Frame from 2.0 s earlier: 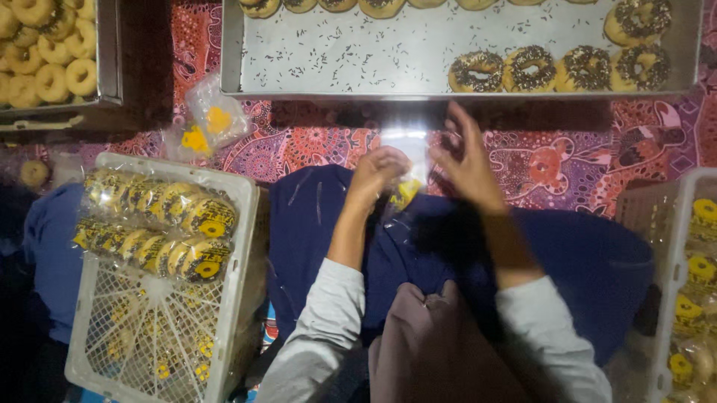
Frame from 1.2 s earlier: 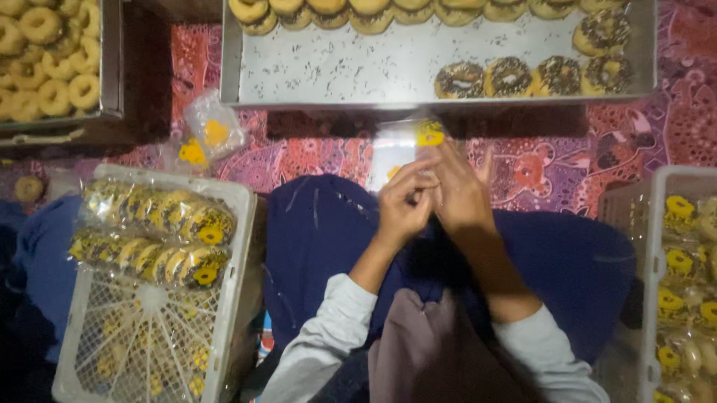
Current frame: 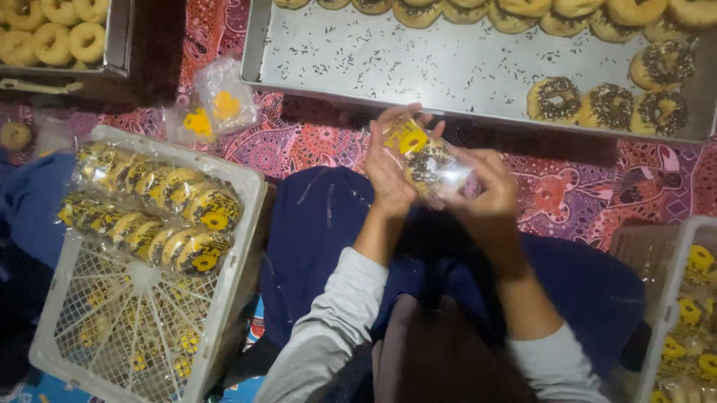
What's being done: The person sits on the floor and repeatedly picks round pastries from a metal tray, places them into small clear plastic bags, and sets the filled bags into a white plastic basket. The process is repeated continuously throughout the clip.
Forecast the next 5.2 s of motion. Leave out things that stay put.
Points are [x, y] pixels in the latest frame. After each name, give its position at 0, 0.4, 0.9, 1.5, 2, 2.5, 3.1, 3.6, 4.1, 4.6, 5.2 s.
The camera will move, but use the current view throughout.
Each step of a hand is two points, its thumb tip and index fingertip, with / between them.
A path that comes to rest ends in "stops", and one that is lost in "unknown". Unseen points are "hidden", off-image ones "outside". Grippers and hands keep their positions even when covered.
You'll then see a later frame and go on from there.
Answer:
chocolate sprinkle donut: [432, 170] [412, 170] [329, 260] [336, 244] [330, 213] [408, 198] hidden hidden [461, 206] stops
chocolate sprinkle donut: [663, 65] [663, 65] [663, 65] [663, 65] [663, 65] [663, 65] [663, 65] [663, 65] [636, 62] [470, 186] [377, 210]
clear bag with yellow logo: [423, 154] [401, 156] [336, 242] [337, 235] [331, 211] [408, 196] hidden hidden [460, 201] stops
clear bag with yellow logo: hidden hidden hidden hidden hidden hidden [429, 162] [448, 145] [386, 156] [393, 149] [376, 193]
left hand: [365, 128]/[392, 112] [427, 227]/[392, 179] [313, 232]/[324, 225] [308, 240]/[310, 223] [311, 236]/[313, 236] [386, 206]/[378, 206] [428, 166]/[420, 148] [439, 187]/[436, 183] [370, 139]/[378, 140] [361, 138]/[388, 132] [394, 237]/[385, 210]
right hand: [435, 196]/[451, 153] [416, 193]/[421, 153] [337, 263]/[330, 253] [357, 244]/[354, 215] [358, 218]/[356, 218] [409, 201]/[416, 186] [436, 161]/[439, 154] [451, 167]/[454, 159] [597, 86]/[632, 61] [478, 204]/[489, 163] [395, 217]/[394, 182]

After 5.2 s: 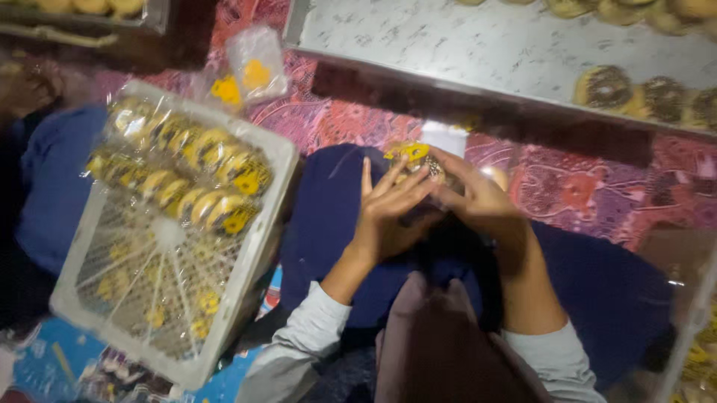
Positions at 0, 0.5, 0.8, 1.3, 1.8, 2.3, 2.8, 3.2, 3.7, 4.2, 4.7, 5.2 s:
chocolate sprinkle donut: [493, 179] [493, 179] [493, 179] [493, 179] [493, 179] [493, 179] [493, 179] [503, 185] [517, 192] outside hidden hidden
chocolate sprinkle donut: [426, 174] [348, 240] [360, 223] [374, 216] [374, 220] [374, 224] [380, 221] [503, 188] [537, 184] outside hidden hidden
clear bag with yellow logo: [491, 170] [491, 170] [491, 170] [491, 170] [491, 170] [491, 170] [491, 170] [503, 180] [519, 192] outside hidden hidden
clear bag with yellow logo: [417, 163] [362, 222] [373, 213] [383, 209] [387, 211] [375, 216] [378, 221] [498, 187] [517, 186] outside hidden hidden
clear bag with yellow logo: hidden hidden hidden hidden hidden hidden hidden hidden hidden [490, 162] [489, 142] [530, 187]
left hand: [431, 210]/[425, 181] [354, 209]/[360, 203] [355, 212]/[360, 204] [365, 210]/[368, 202] [366, 209]/[369, 201] [342, 203]/[344, 190] [349, 221]/[351, 227] [469, 199]/[470, 197] [507, 193]/[500, 165] [540, 201]/[565, 182] [498, 162]/[497, 160] [523, 174]/[523, 172]
right hand: [434, 190]/[435, 155] [362, 226]/[360, 218] [395, 185]/[395, 170] [403, 181]/[401, 155] [382, 193]/[378, 176] [386, 212]/[377, 199] [399, 218]/[402, 220] [501, 191]/[507, 183] [551, 202]/[561, 191] outside outside [630, 242]/[643, 221]

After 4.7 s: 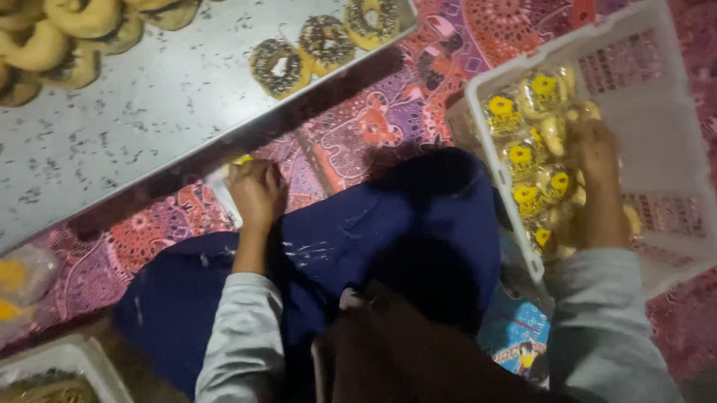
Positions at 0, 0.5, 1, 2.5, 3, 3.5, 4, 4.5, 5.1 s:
chocolate sprinkle donut: [280, 68] [280, 68] [280, 68] [211, 210] [166, 220] [179, 292] [180, 360] [203, 348] [185, 350]
clear bag with yellow logo: [237, 174] [262, 222] [198, 279] [137, 240] [96, 268] [142, 329] [154, 381] [179, 359] [161, 368]
left hand: [271, 172]/[271, 169] [264, 199]/[266, 194] [219, 243]/[215, 240] [122, 234]/[126, 214] [158, 277]/[136, 246] [165, 330]/[133, 327] [133, 368]/[139, 354] [158, 349]/[166, 333] [148, 357]/[159, 344]
right hand: [578, 128]/[573, 139] [392, 170]/[383, 147] [238, 262]/[229, 252] [206, 244]/[172, 209] [170, 258]/[135, 222] [195, 282]/[179, 271] [160, 319]/[139, 305] [137, 335]/[123, 327] [148, 320]/[127, 308]

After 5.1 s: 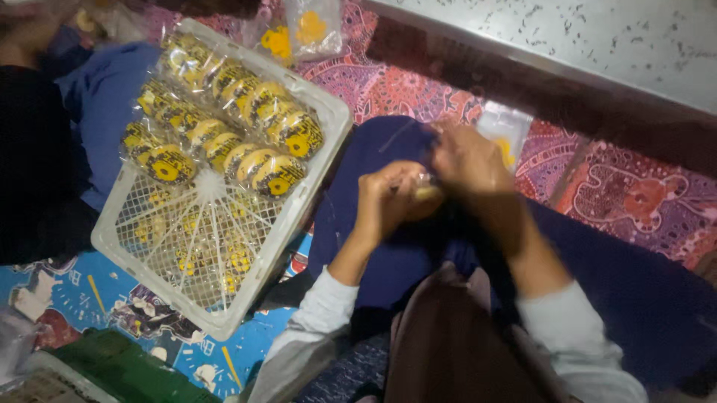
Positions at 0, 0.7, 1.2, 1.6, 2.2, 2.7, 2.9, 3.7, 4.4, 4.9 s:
chocolate sprinkle donut: [423, 196] [423, 159] [506, 173] hidden hidden [541, 195] stops
chocolate sprinkle donut: outside outside outside outside outside outside outside [565, 123] [507, 146] [419, 209]
clear bag with yellow logo: [423, 190] [424, 158] [506, 171] hidden hidden [544, 190] stops
clear bag with yellow logo: hidden hidden hidden [482, 157] [507, 155] [498, 138] [504, 126] [508, 126] [479, 144] [415, 199]
left hand: [412, 174]/[418, 174] [394, 176]/[397, 180] [486, 169]/[480, 170] [486, 158]/[492, 153] [493, 126]/[493, 105] [520, 138]/[515, 116] [495, 99]/[498, 98] [452, 95]/[486, 88] [502, 200]/[494, 154] [407, 183]/[413, 177]
right hand: [445, 154]/[444, 132] [455, 170]/[448, 168] [502, 180]/[510, 172] [530, 156]/[541, 140] [550, 148]/[561, 136] [563, 166]/[575, 159] [648, 131]/[714, 121] [555, 150]/[575, 116] [502, 178]/[502, 140] [425, 198]/[424, 186]

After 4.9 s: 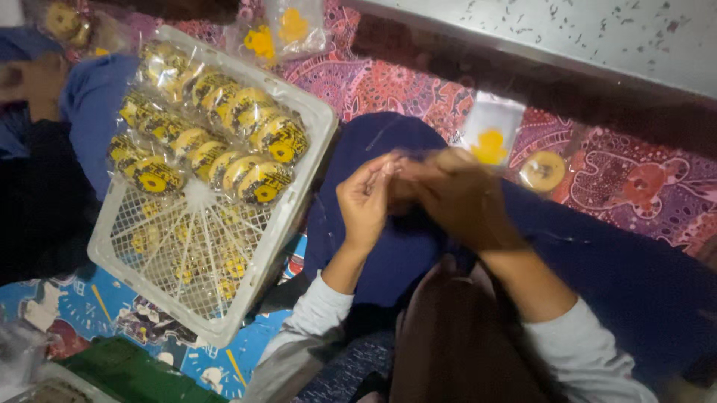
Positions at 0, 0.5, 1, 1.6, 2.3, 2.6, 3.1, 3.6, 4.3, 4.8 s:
chocolate sprinkle donut: [542, 171] [542, 171] [542, 171] [563, 186] [597, 209] [617, 244] [649, 298] [628, 241] [660, 227] outside
chocolate sprinkle donut: [400, 193] [412, 170] [396, 139] [557, 163] [578, 225] [596, 238] [513, 83] [562, 144] [624, 215] outside
clear bag with yellow logo: [544, 166] [544, 166] [544, 166] [565, 181] [598, 206] [618, 241] [649, 298] [627, 241] [661, 226] outside
clear bag with yellow logo: [401, 179] [415, 161] [398, 140] [555, 162] [576, 224] [599, 233] [513, 82] [564, 143] [624, 215] outside
clear bag with yellow logo: hidden hidden hidden [485, 169] [485, 169] [485, 169] [485, 169] [485, 169] [485, 169] [498, 160]
left hand: [391, 163]/[398, 156] [398, 165]/[396, 153] [377, 162]/[379, 165] [543, 159]/[539, 153] [582, 232]/[616, 206] [635, 338]/[647, 339] [526, 115]/[531, 82] [558, 129]/[583, 131] [623, 238]/[637, 211] [475, 204]/[500, 194]
right hand: [408, 179]/[406, 166] [436, 179]/[438, 149] [440, 149]/[438, 152] [563, 164]/[576, 153] [617, 208]/[613, 179] [629, 305]/[620, 279] [635, 300]/[707, 287] [646, 255]/[661, 236] [676, 242]/[663, 217] outside

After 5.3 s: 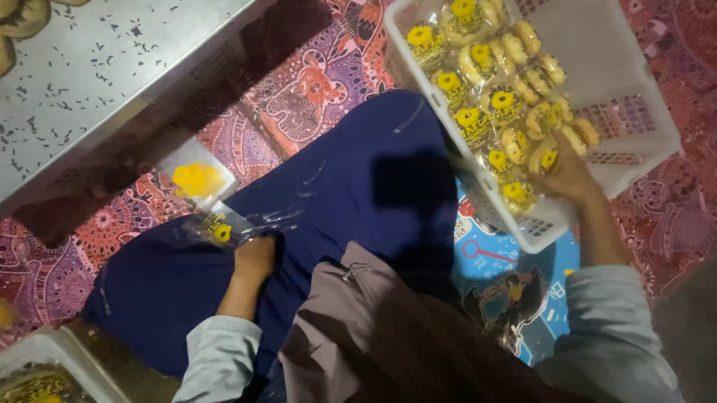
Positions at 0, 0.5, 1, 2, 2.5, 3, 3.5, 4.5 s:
clear bag with yellow logo: [222, 227] [210, 237] [208, 240] [200, 245] [196, 292] [71, 298] [86, 261] [107, 261]
left hand: [267, 249]/[267, 247] [262, 245]/[263, 246] [260, 240]/[259, 235] [254, 237]/[254, 233] [180, 277]/[170, 262] [148, 268]/[142, 265] [135, 256]/[62, 259] [136, 236]/[131, 233]
right hand: [527, 174]/[553, 133] [529, 111]/[546, 112] [539, 171]/[559, 134] unknown

